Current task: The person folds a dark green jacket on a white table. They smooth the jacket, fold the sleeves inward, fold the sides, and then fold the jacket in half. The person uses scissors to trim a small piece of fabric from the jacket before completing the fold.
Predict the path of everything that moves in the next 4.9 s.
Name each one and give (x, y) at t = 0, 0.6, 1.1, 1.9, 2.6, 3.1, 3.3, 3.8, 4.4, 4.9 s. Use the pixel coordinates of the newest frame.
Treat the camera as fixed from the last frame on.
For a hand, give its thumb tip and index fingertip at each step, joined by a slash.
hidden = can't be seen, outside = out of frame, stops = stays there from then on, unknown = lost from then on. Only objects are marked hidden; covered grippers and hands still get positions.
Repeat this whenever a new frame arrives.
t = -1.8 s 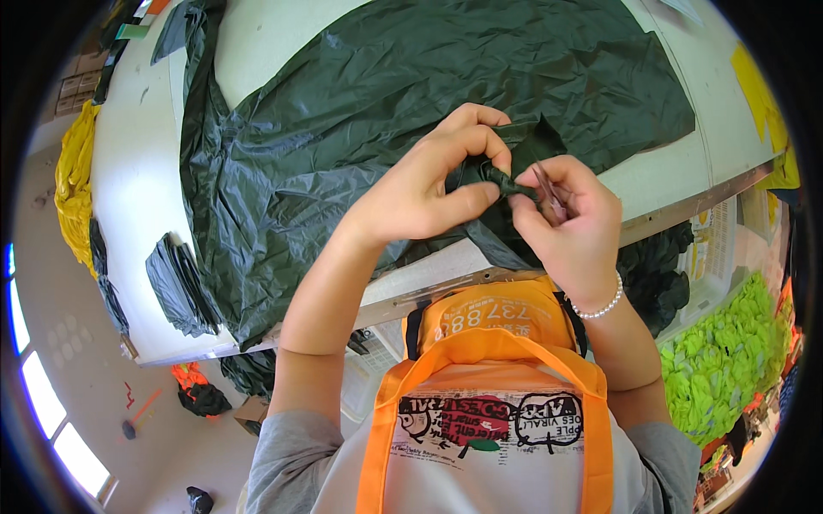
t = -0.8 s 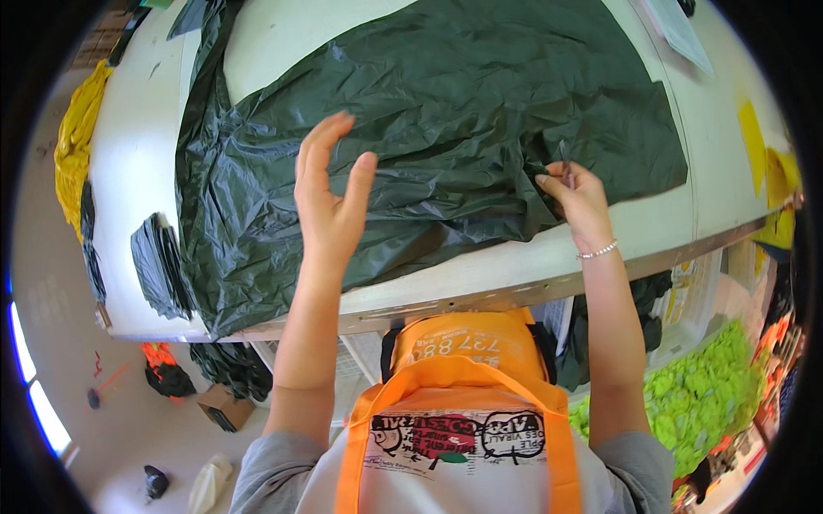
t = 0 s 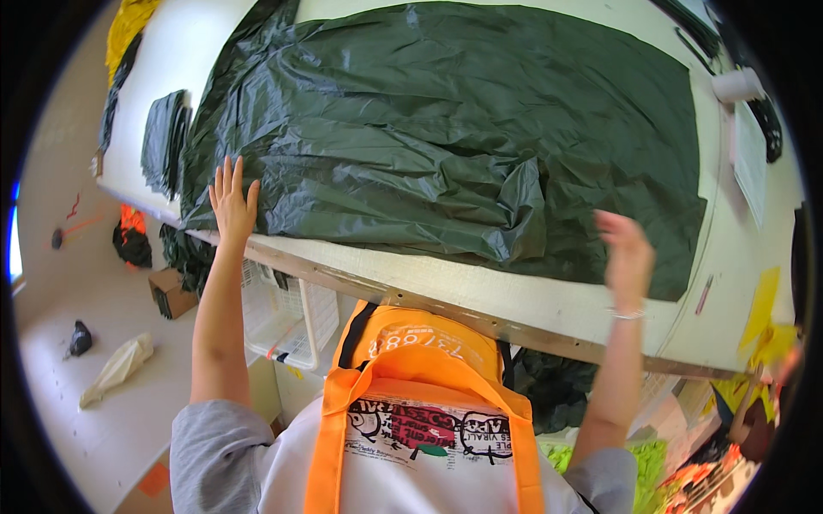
dark green jacket: (431, 141) (367, 136) (338, 125) (351, 160) (385, 193) (312, 175) (280, 171) (288, 183) (381, 191) (381, 192)
left hand: (255, 183)/(239, 160) (259, 189)/(246, 157) (248, 143)/(233, 118) (179, 169)/(173, 159) (256, 234)/(246, 204) (260, 237)/(256, 209) (251, 232)/(242, 216) (226, 136)/(215, 127) (233, 135)/(226, 120) (265, 144)/(237, 139)
right hand: (624, 221)/(616, 214) (530, 189)/(536, 160) (565, 125)/(568, 104) (678, 250)/(671, 196) (645, 278)/(648, 248) outside outside (734, 429)/(742, 410) (669, 200)/(658, 222) (552, 209)/(564, 174)

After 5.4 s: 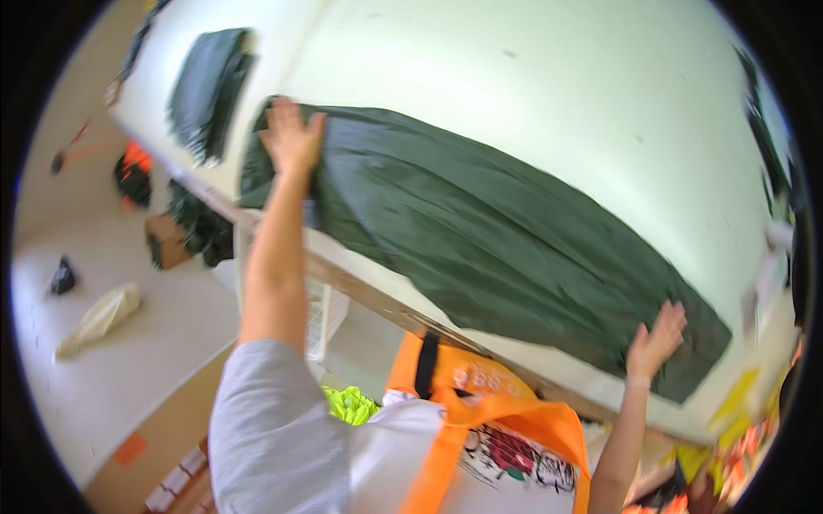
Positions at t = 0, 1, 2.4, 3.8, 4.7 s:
dark green jacket: (489, 238) (487, 212) (407, 219) (309, 178) (304, 170)
left hand: (320, 114)/(288, 97) (583, 297)/(590, 248) (466, 330)/(479, 319) (248, 190)/(260, 187) (236, 191)/(245, 178)
right hand: (643, 323)/(672, 303) (751, 363)/(759, 338) (535, 250)/(533, 224) (293, 104)/(318, 100) (292, 100)/(309, 93)

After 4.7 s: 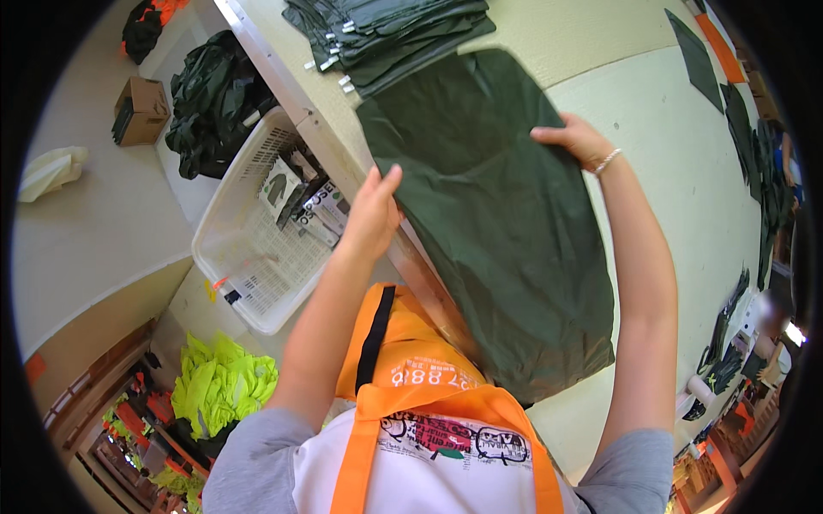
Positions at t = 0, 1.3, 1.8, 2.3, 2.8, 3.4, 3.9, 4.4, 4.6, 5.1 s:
dark green jacket: (502, 218) (498, 240) (502, 230) (489, 230) (485, 222) (488, 230) (498, 246) (504, 241) (490, 235) (498, 229)
left hand: (397, 170)/(396, 151) (399, 177)/(391, 174) (428, 141)/(433, 127) (455, 134)/(460, 127) (444, 131)/(440, 125) (447, 151)/(466, 120) (445, 141)/(462, 111) (479, 207)/(492, 161) (365, 181)/(342, 158) (376, 185)/(355, 168)
right hand: (532, 136)/(526, 128) (525, 123)/(523, 123) (528, 107)/(520, 108) (501, 113)/(497, 119) (508, 112)/(496, 131) (505, 136)/(517, 139) (607, 317)/(587, 310) (600, 318)/(620, 323) (598, 287)/(615, 275) (422, 135)/(436, 122)

